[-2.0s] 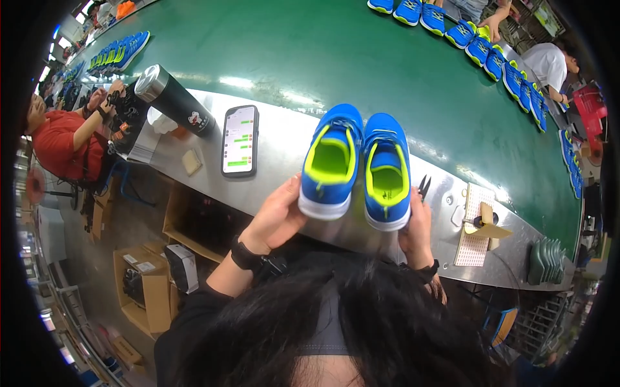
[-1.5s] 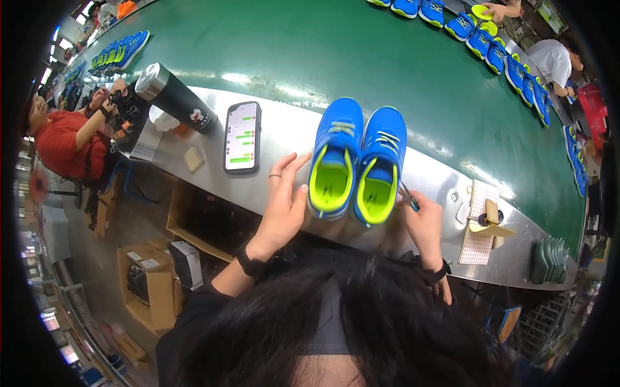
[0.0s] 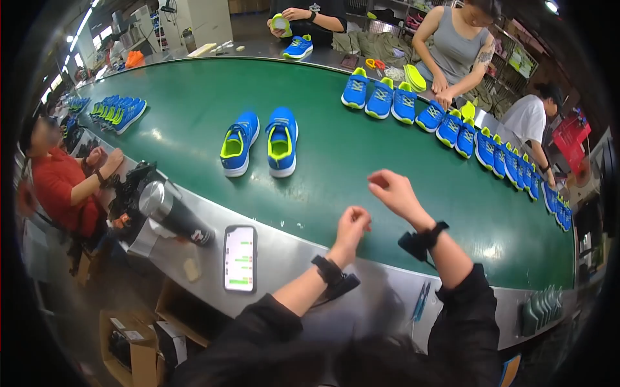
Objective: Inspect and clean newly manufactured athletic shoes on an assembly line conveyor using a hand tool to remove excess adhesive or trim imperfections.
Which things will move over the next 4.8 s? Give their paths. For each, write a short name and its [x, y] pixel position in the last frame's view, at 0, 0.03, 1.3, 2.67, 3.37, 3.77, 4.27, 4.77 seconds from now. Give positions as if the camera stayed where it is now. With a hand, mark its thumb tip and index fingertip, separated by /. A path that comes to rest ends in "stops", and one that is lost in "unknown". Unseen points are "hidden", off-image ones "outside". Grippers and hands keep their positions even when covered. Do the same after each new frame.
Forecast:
blue and lime sneaker: [356, 90] [356, 90] [356, 90] [351, 86] [350, 100] [392, 167] [431, 350] [398, 335]
blue and lime sneaker: [381, 99] [381, 99] [381, 99] [378, 96] [378, 101] [396, 131] [472, 349] [480, 363]
left hand: [368, 213]/[367, 213] [372, 214]/[371, 215] [402, 239]/[397, 236] [412, 235]/[408, 234] [411, 237]/[407, 235] [410, 217]/[408, 223] [452, 323]/[453, 291] [418, 297]/[416, 276]
right hand: [373, 186]/[373, 178] [373, 174]/[374, 167] [356, 113]/[362, 99] [355, 93]/[356, 98] [361, 112]/[377, 113] [425, 150]/[420, 133] [484, 315]/[468, 294] [479, 350]/[494, 314]

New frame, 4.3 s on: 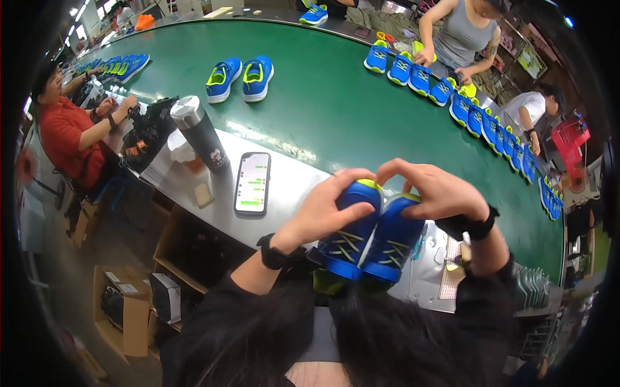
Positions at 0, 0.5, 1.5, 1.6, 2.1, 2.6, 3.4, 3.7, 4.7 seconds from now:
blue and lime sneaker: [349, 230] [336, 237] [372, 235] stops
blue and lime sneaker: [392, 240] [406, 262] [435, 265] [436, 265] [444, 269] [455, 275] [468, 276] [473, 278] [480, 278]
left hand: [372, 208]/[371, 177] [354, 198]/[354, 182] [429, 282]/[435, 231] [429, 281]/[435, 232] [435, 285]/[442, 237] [445, 291]/[454, 238] [451, 289]/[463, 237] [454, 291]/[469, 239] [458, 288]/[470, 239]
right hand: [408, 211]/[383, 178] [406, 251]/[418, 211] [437, 264]/[446, 255] [439, 265]/[449, 257] [450, 268]/[457, 256] [459, 268]/[467, 258] [473, 263]/[477, 256] [485, 271]/[485, 260] [490, 264]/[492, 255]

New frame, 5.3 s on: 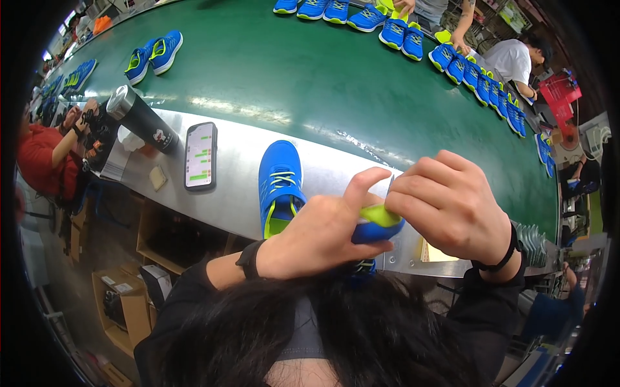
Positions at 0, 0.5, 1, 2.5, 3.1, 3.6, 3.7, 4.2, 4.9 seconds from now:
blue and lime sneaker: [281, 189] [281, 189] [286, 202] [282, 178] [313, 165] [340, 172] [344, 173] [361, 181] [372, 187]
blue and lime sneaker: [375, 230] [351, 207] [328, 185] [346, 187] [360, 246] stops
teal thread snips: [365, 169] [365, 169] [365, 169] [365, 169] [409, 201] [393, 212] [390, 210] [400, 211] [436, 194]
left hand: [381, 247]/[384, 171] [360, 199]/[354, 122] [285, 244]/[260, 204] [264, 217]/[257, 177] [276, 225]/[270, 162] [297, 232]/[287, 163] [299, 233]/[289, 164] [314, 240]/[308, 170] [328, 239]/[320, 175]
right hand: [409, 215]/[402, 200] [426, 122]/[431, 127] [338, 215]/[347, 199] [354, 225]/[379, 192] [406, 208]/[416, 206] [382, 217]/[388, 200] [377, 218]/[387, 198] [393, 220]/[406, 202] [437, 206]/[421, 201]

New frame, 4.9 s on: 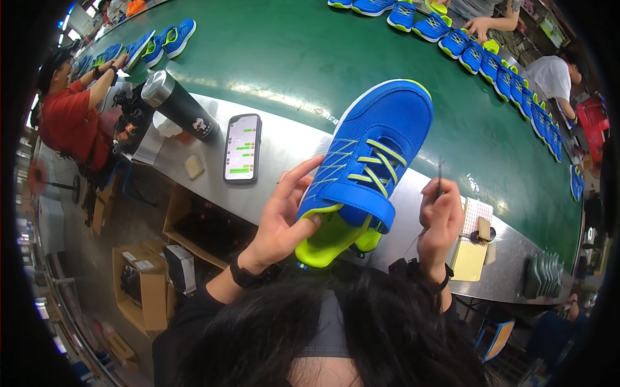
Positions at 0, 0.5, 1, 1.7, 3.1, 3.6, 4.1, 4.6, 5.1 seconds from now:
blue and lime sneaker: [368, 171] [327, 167] [325, 167] outside [205, 16] stops
blue and lime sneaker: [368, 241] [368, 241] [370, 187] outside [229, 21] stops
blue and lime sneaker: [403, 15] [403, 15] [403, 15] [403, 15] [389, 24] [408, 167] [368, 203] [373, 207] [382, 195]
blue and lime sneaker: [433, 27] [433, 27] [433, 27] [433, 27] [419, 22] [482, 209] [424, 220] [428, 213] [453, 205]
teal thread snips: [439, 186] [435, 197] [479, 229] stops
left hand: [319, 219]/[318, 157] [322, 221]/[320, 180] [353, 259]/[363, 224] [262, 12]/outside [420, 140]/[418, 137] [343, 162]/[332, 129] [352, 223]/[332, 191] [356, 247]/[363, 217] [352, 246]/[353, 197]
right hand: [437, 197]/[424, 192] [426, 204]/[434, 195] [382, 213]/[380, 202] [411, 185]/[397, 166] [406, 49]/[415, 44] [476, 136]/[469, 115] [434, 238]/[441, 212] [426, 240]/[421, 219] [461, 239]/[458, 205]

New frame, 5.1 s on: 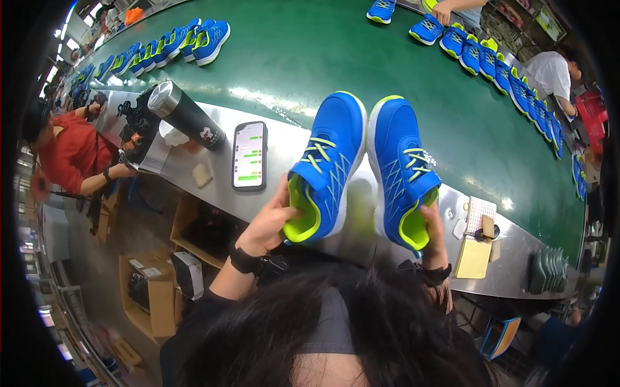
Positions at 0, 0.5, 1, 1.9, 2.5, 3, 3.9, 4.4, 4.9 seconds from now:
blue and lime sneaker: [326, 166] [327, 183] [335, 184] [340, 180] [299, 73] [201, 40] [220, 50] [260, 20] [242, 39]
blue and lime sneaker: [402, 172] [393, 190] [393, 192] [382, 191] [341, 76] [228, 33] [250, 41] [299, 22] [274, 35]
left hand: [303, 214]/[306, 172] [302, 220]/[302, 181] [318, 205]/[301, 170] [297, 177]/[307, 172] [299, 182]/[306, 187] [308, 184]/[309, 190] [250, 64]/[227, 57] [299, 37]/[279, 31] [380, 65]/[381, 54]
right hand: [419, 207]/[418, 177] [399, 231]/[418, 194] [408, 217]/[422, 191] [391, 227]/[397, 199] [306, 103]/[311, 80] [298, 67]/[303, 46] [410, 215]/[409, 199] [418, 217]/[415, 200] [425, 208]/[423, 189]

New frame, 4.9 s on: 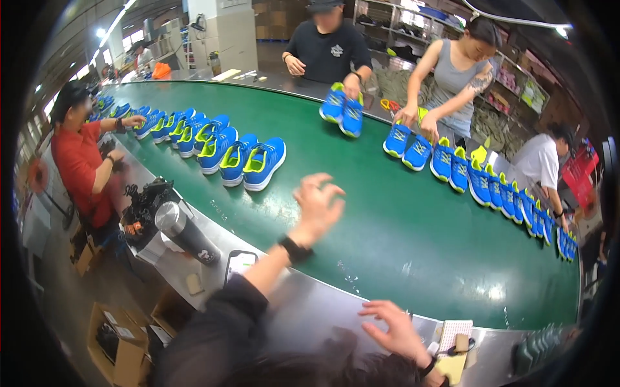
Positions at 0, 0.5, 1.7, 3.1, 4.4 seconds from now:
blue and lime sneaker: [397, 139] [397, 139] [387, 135] [389, 291] [365, 342]
blue and lime sneaker: [418, 152] [418, 152] [403, 146] [412, 319] [410, 336]
left hand: [340, 204]/[340, 195] [385, 253]/[384, 257] [396, 277]/[394, 276] [326, 348]/[326, 336] [342, 369]/[350, 342]
right hand: [364, 327]/[363, 313] [398, 190]/[401, 182] [384, 148]/[407, 158] [416, 297]/[411, 298] [415, 363]/[415, 337]

